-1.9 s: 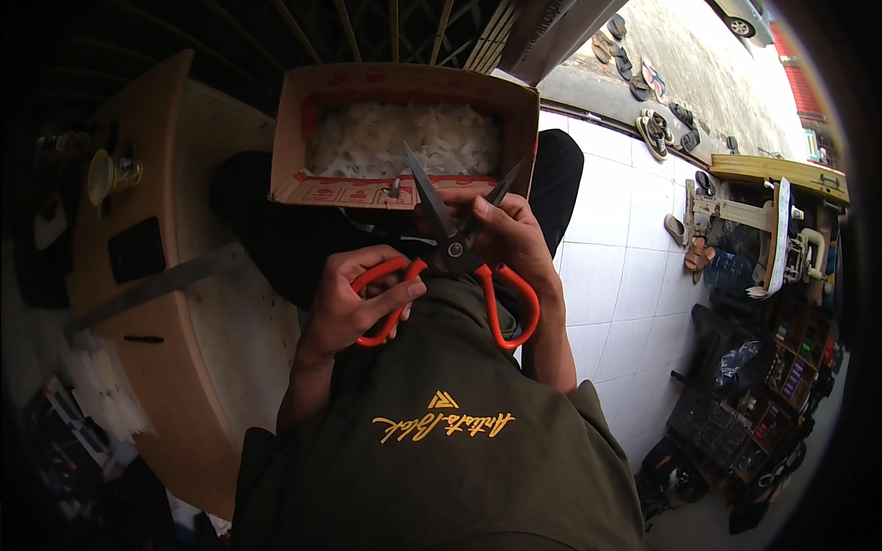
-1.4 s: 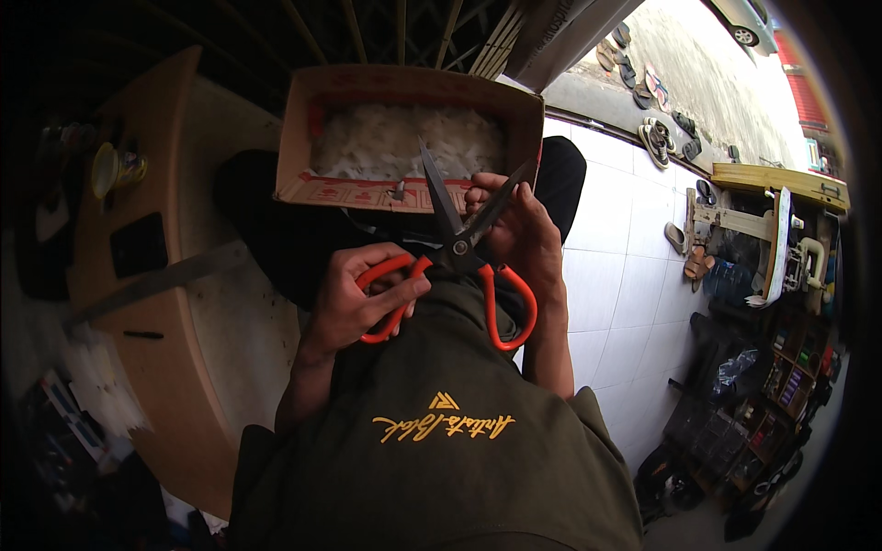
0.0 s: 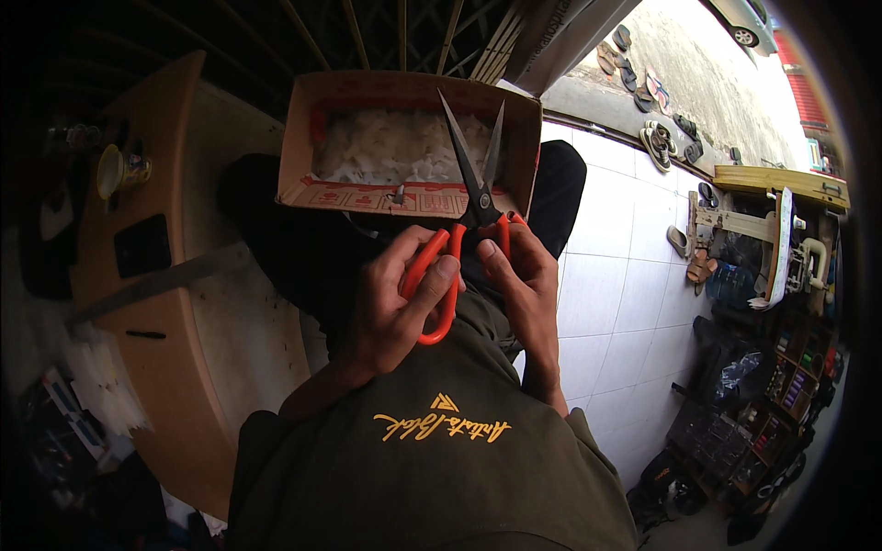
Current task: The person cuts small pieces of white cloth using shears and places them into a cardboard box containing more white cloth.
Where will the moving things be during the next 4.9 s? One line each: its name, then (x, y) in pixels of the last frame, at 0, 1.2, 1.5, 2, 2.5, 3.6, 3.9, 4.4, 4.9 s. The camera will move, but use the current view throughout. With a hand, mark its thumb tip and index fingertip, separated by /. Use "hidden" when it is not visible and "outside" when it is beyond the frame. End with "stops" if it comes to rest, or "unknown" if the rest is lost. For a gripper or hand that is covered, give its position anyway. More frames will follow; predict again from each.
left hand: (451, 258)/(453, 255) (346, 146)/(346, 141) (346, 144)/(345, 138) (332, 153)/(345, 132) (355, 114)/(359, 106) (367, 144)/(371, 130) (337, 143)/(349, 128) (390, 151)/(406, 134) (385, 140)/(384, 121)
right hand: (484, 244)/(483, 234) (479, 247)/(470, 244) (475, 268)/(460, 231) (463, 327)/(466, 228) (453, 331)/(466, 229) (452, 299)/(460, 234) (450, 297)/(460, 237) (453, 293)/(462, 236) (471, 278)/(463, 233)

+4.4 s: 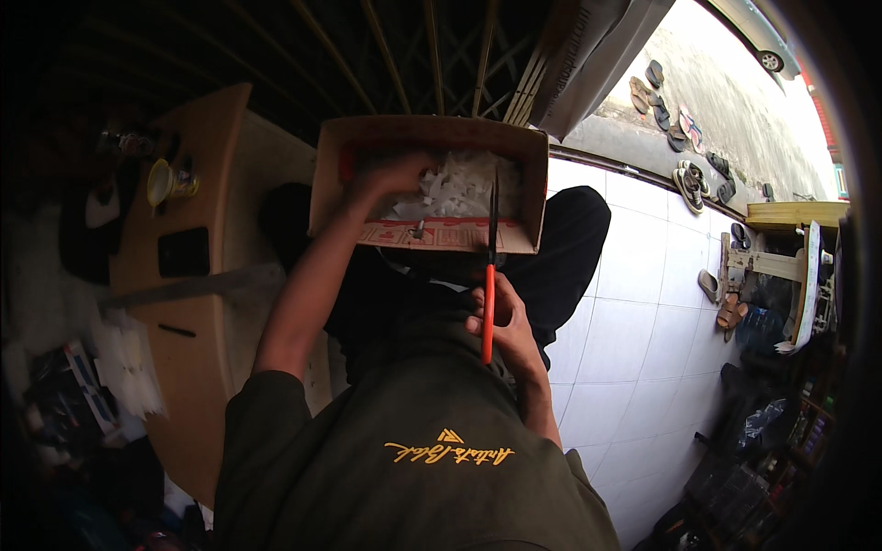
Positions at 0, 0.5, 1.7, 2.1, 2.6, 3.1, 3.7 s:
orange-handled shears: (492, 258) (491, 259) (498, 266) (488, 272) (474, 267) stops
small white cloth piece: hidden (409, 165) (394, 176) (436, 180) (431, 186) (443, 200) (446, 205)
left hand: (419, 189)/(434, 173) (411, 178)/(411, 161) (383, 183)/(382, 172) (416, 187)/(417, 177) (422, 188)/(419, 178) (445, 204)/(443, 187) (445, 206)/(445, 200)
right hand: (461, 325)/(476, 273) (478, 312)/(477, 270) (493, 285)/(472, 280) (467, 320)/(481, 289) (454, 313)/(472, 287) (452, 302)/(476, 286) (455, 292)/(473, 306)

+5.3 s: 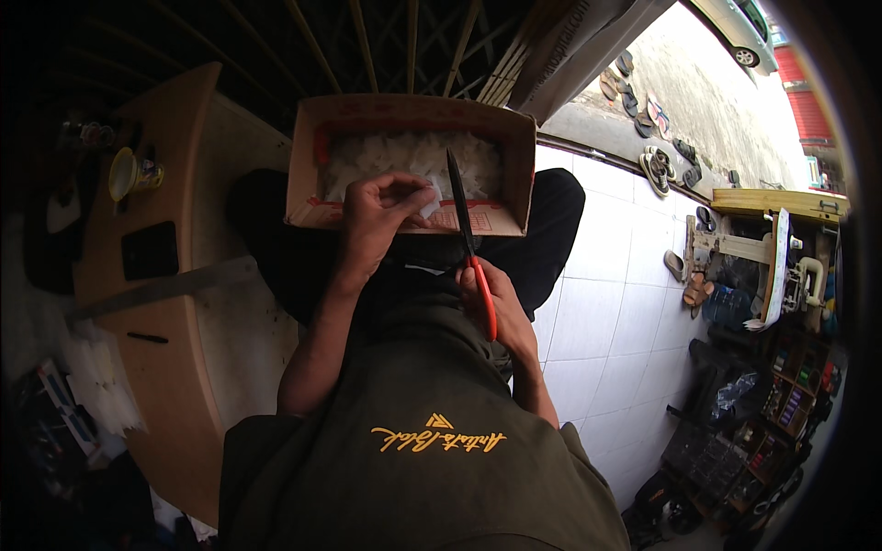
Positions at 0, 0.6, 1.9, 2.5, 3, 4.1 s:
small white cloth piece: (429, 201) (427, 178) (436, 204) hidden hidden hidden
left hand: (432, 191)/(429, 181) (422, 178)/(421, 171) (431, 195)/(431, 186) (377, 170)/(372, 153) (355, 180)/(358, 160) (419, 169)/(418, 162)
right hand: (456, 272)/(457, 282) (436, 297)/(455, 270) (438, 289)/(456, 274) (477, 279)/(460, 284) (462, 279)/(460, 271) (436, 279)/(451, 273)

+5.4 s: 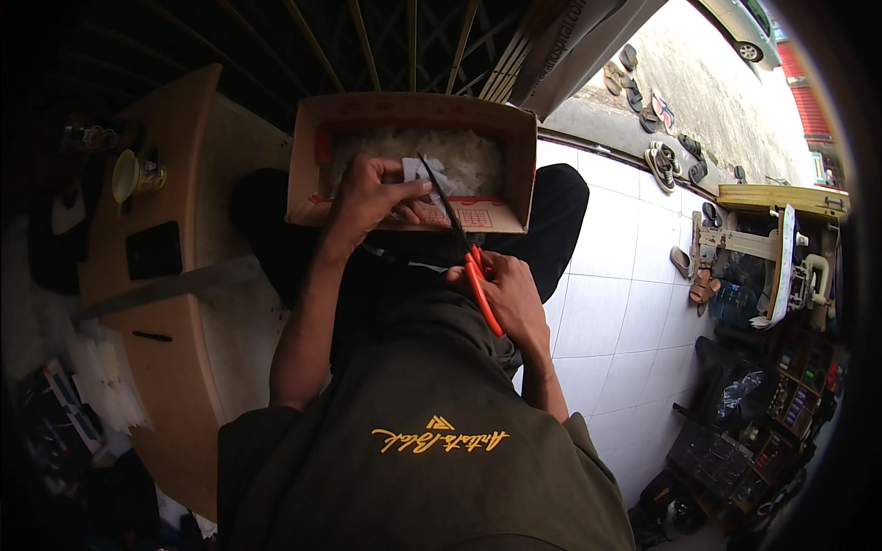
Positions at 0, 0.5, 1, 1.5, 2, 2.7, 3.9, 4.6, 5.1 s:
orange-handled shears: (464, 242) (478, 253) (464, 251) (470, 253) (471, 253) (486, 251) (494, 241) (463, 254) (462, 237)
small white cloth piece: (425, 175) (415, 162) (420, 192) (425, 198) (419, 188) (403, 207) hidden hidden hidden
left hand: (428, 185)/(426, 186) (424, 164)/(422, 159) (427, 200)/(423, 200) (416, 204)/(422, 199) (417, 204)/(415, 156) (403, 184)/(398, 163) (356, 173)/(361, 160) (413, 153)/(406, 144) (428, 171)/(421, 158)
right hand: (451, 270)/(475, 279) (460, 289)/(464, 284) (441, 289)/(471, 276) (452, 293)/(492, 280) (458, 285)/(503, 278) (464, 302)/(482, 274) (475, 259)/(484, 270) (436, 293)/(464, 276) (443, 259)/(473, 280)

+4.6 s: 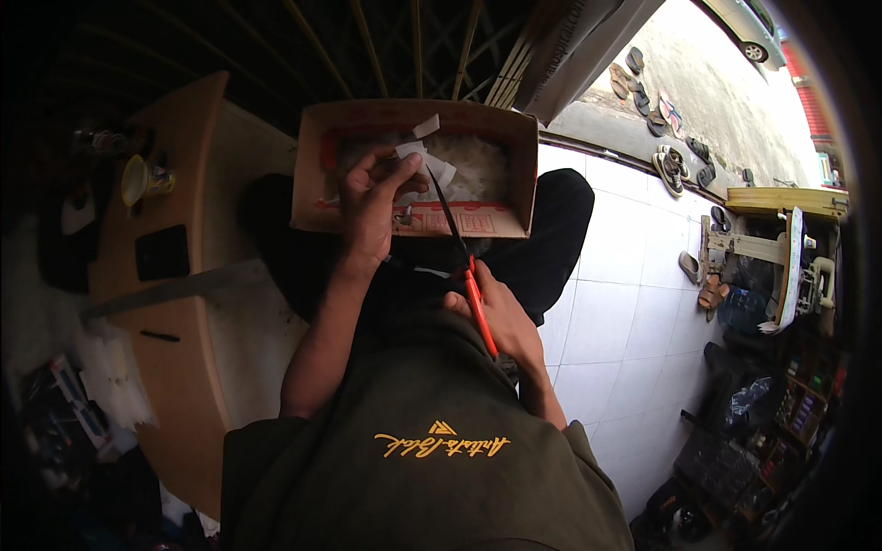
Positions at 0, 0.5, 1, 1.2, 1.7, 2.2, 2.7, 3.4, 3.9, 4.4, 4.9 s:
orange-handled shears: (466, 259) (465, 242) (471, 260) (468, 254) (471, 253) (470, 250) (480, 245) (487, 251) (482, 252) (476, 253) (470, 256)
small white cloth piece: (425, 160) (434, 175) (432, 174) (437, 179) (445, 192) (447, 192) (434, 188) hidden hidden hidden hidden
left hand: (415, 158)/(408, 149) (431, 176)/(424, 163) (432, 180)/(425, 163) (430, 180)/(428, 167) (437, 196)/(436, 180) (433, 191)/(436, 183) (431, 186)/(427, 177) (377, 174)/(377, 155) (396, 173)/(388, 156) (404, 162)/(401, 150) (414, 164)/(417, 165)
right hand: (438, 297)/(468, 280) (446, 263)/(476, 284) (449, 299)/(470, 286) (443, 289)/(471, 278) (451, 278)/(477, 281) (449, 278)/(475, 281) (464, 265)/(476, 284) (466, 277)/(474, 278) (465, 274)/(473, 275) (455, 281)/(472, 277) (451, 282)/(468, 275)

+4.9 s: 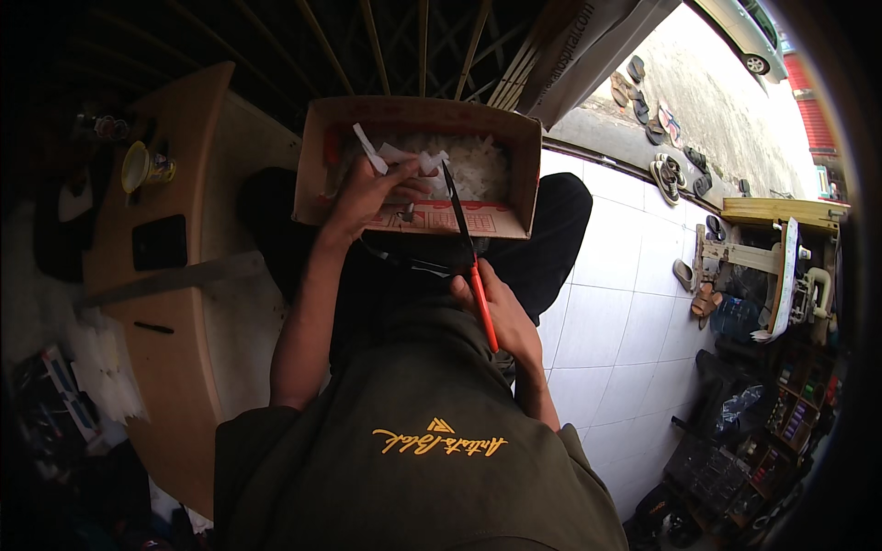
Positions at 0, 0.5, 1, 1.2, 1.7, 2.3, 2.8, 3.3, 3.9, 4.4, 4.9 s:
small white cloth piece: hidden hidden hidden (377, 168) (388, 170) (408, 166) (433, 176) (406, 173) (440, 189) hidden hidden
crumpled white cloth scrap: hidden hidden hidden hidden hidden hidden hidden hidden hidden (441, 185) (427, 166)
left hand: (418, 162)/(421, 163) (367, 168)/(363, 153) (361, 190)/(363, 185) (369, 177)/(375, 167) (406, 176)/(407, 155) (411, 171)/(416, 164) (428, 181)/(429, 171) (396, 164)/(397, 157) (432, 186)/(429, 179) (424, 188)/(439, 169) (420, 174)/(420, 174)
right hand: (451, 279)/(467, 274) (455, 277)/(466, 275) (456, 277)/(463, 274) (455, 276)/(465, 275) (450, 288)/(467, 273) (447, 281)/(466, 273) (444, 289)/(475, 274) (457, 275)/(467, 285) (443, 268)/(468, 276) (470, 281)/(471, 286) (455, 289)/(480, 284)

